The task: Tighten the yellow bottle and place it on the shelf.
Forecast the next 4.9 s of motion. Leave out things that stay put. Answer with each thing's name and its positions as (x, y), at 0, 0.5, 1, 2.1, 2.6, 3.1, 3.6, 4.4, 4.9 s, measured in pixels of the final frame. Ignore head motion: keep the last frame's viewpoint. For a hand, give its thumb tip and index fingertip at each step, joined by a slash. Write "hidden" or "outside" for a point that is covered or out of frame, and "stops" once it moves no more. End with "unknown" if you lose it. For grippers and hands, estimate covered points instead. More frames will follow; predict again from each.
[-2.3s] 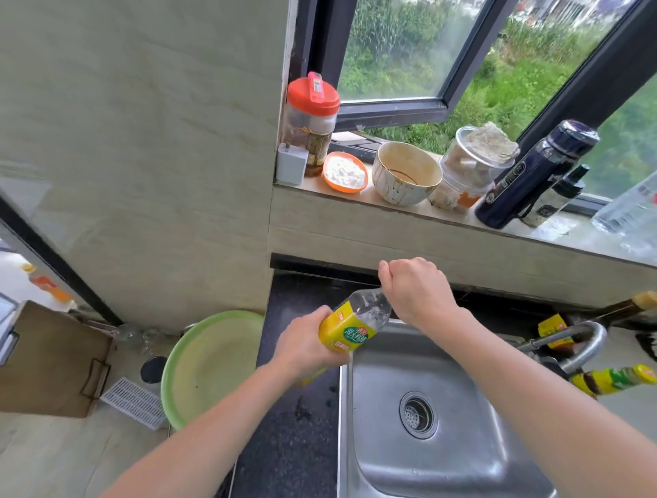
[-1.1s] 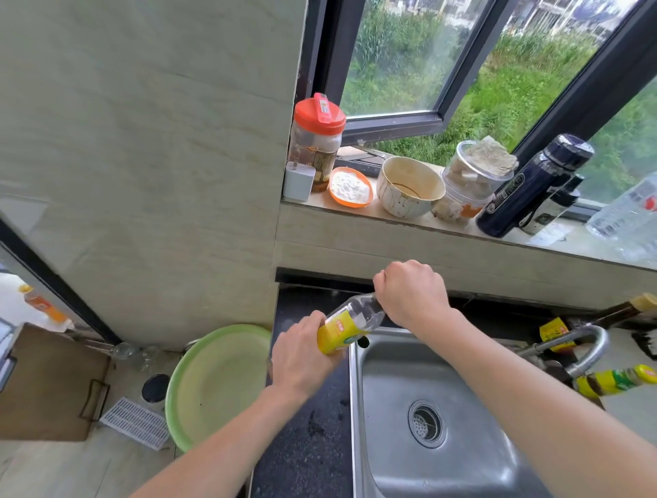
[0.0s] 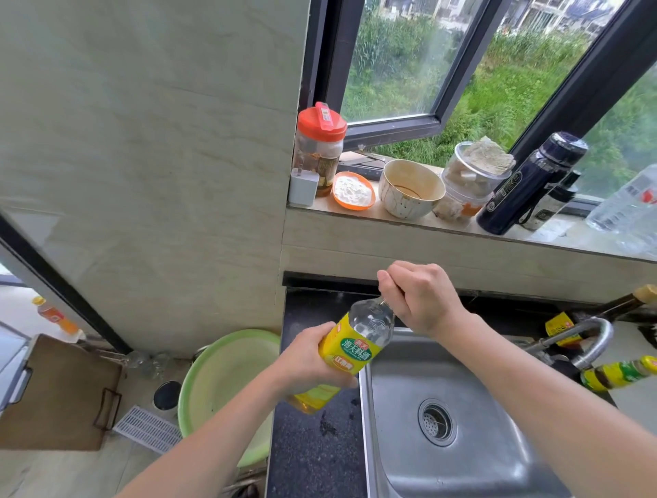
yellow-label bottle with tan cap: (349, 348) (336, 352) (335, 350) outside outside hidden hidden hidden hidden
left hand: (358, 385)/(350, 349) (344, 391)/(341, 353) (338, 367)/(324, 347) outside outside outside outside unknown
right hand: (383, 266)/(401, 291) (373, 283)/(376, 292) (399, 295)/(403, 313) outside outside unknown

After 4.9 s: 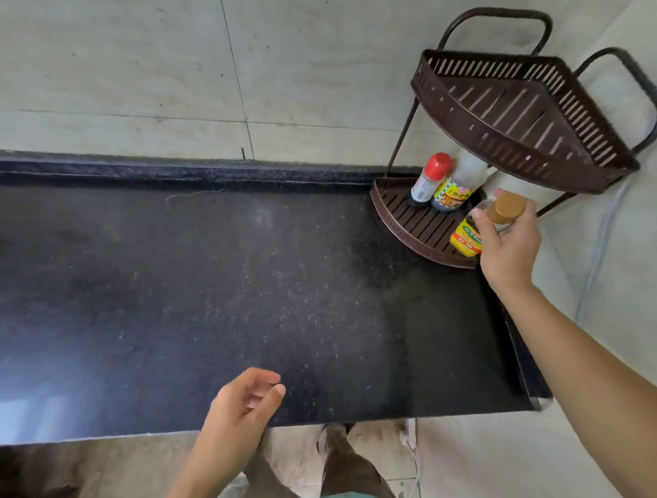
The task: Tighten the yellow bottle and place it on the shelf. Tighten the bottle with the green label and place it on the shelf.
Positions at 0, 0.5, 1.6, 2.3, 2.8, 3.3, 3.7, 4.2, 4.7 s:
yellow-label bottle with tan cap: (483, 228) (487, 202) (498, 213) hidden hidden hidden hidden hidden hidden
left hand: (279, 391)/(282, 389) (340, 372)/(341, 371) (319, 415)/(306, 402) outside unknown
right hand: (474, 211)/(494, 197) (500, 174)/(510, 180) (402, 354)/(395, 343) outside outside outside outside outside outside

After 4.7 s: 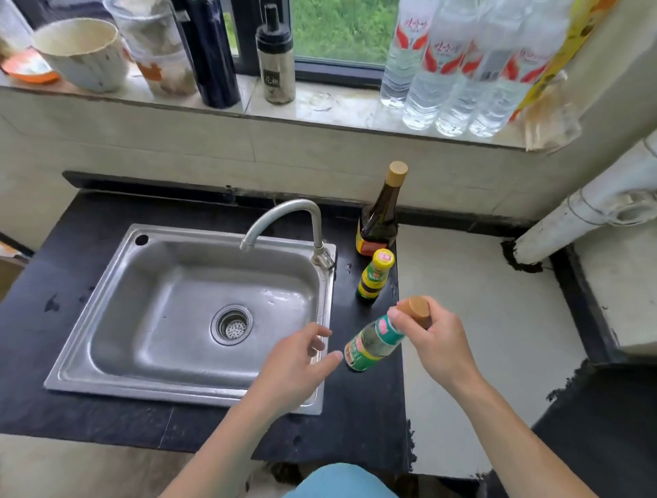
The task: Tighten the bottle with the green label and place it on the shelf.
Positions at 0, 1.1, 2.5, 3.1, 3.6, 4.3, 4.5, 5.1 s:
green-label bottle with tan cap: (378, 340) (343, 304) (331, 287) (323, 294) (324, 290) (342, 326) (377, 356) outside
left hand: (343, 352)/(333, 333) (349, 340)/(345, 317) (332, 319)/(324, 298) (325, 329)/(326, 305) (324, 310)/(306, 296) (333, 356)/(331, 333) (365, 377)/(354, 356) outside
right hand: (390, 312)/(395, 314) (336, 227)/(367, 250) (344, 214)/(363, 243) (324, 230)/(354, 253) (349, 232)/(358, 241) (376, 277)/(387, 303) (434, 325)/(440, 333) outside

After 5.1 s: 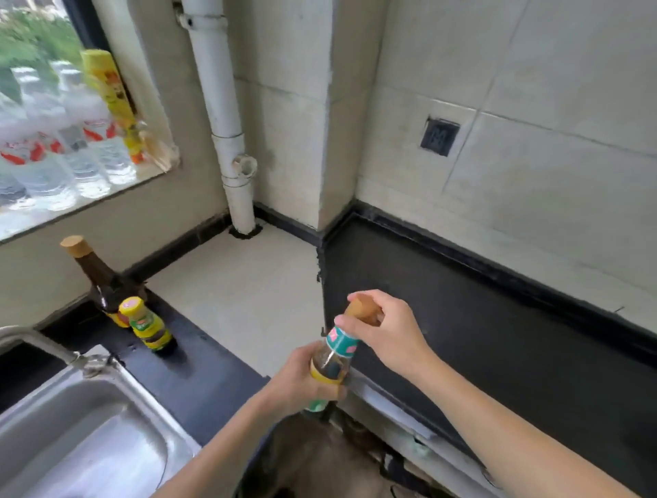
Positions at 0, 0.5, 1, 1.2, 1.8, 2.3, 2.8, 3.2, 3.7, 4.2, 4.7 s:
green-label bottle with tan cap: (334, 359) (516, 366) outside outside outside outside outside outside outside outside hidden
left hand: (346, 391)/(344, 361) (517, 400)/(512, 369) (642, 495)/outside outside outside outside outside outside outside outside outside
right hand: (337, 317)/(346, 305) (537, 336)/(536, 340) outside outside outside outside outside outside outside outside outside

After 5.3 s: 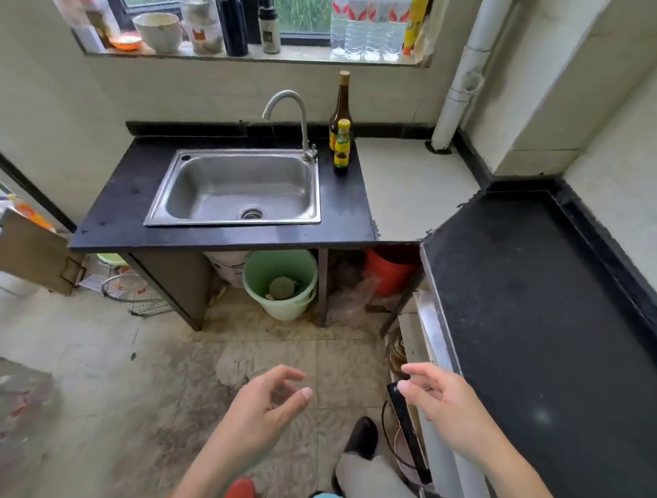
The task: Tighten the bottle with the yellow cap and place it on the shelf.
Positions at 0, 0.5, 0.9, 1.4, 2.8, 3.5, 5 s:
dark sauce bottle with yellow cap: (342, 147) (342, 147) (342, 147) (342, 147) (354, 124) (345, 128) (342, 135)
left hand: (311, 389)/(308, 383) (306, 213)/(304, 214) (294, 155)/(293, 157) (307, 137)/(307, 136) (354, 121)/(351, 117) (350, 121)/(345, 109) (344, 123)/(335, 118)
right hand: (397, 384)/(396, 368) (365, 201)/(363, 198) (352, 165)/(351, 165) (351, 133)/(351, 135) (346, 59)/(361, 68) (338, 68)/(351, 76) (343, 78)/(349, 87)

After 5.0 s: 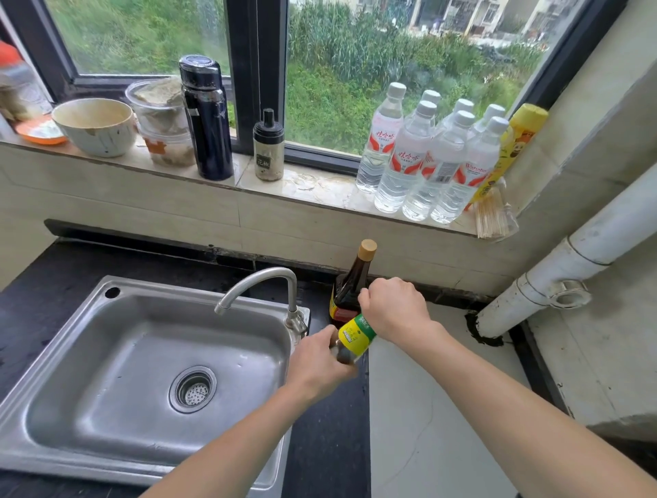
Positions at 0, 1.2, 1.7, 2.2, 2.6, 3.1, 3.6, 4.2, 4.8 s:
dark sauce bottle with yellow cap: (348, 344) (343, 346) (329, 353) (346, 390) outside outside hidden hidden hidden
left hand: (353, 364)/(339, 350) (342, 362)/(329, 351) (331, 374)/(317, 360) (343, 398)/(333, 379) outside outside unknown
right hand: (365, 285)/(373, 301) (375, 297)/(381, 302) (351, 301)/(360, 314) (391, 370)/(392, 373) (462, 484)/outside unknown

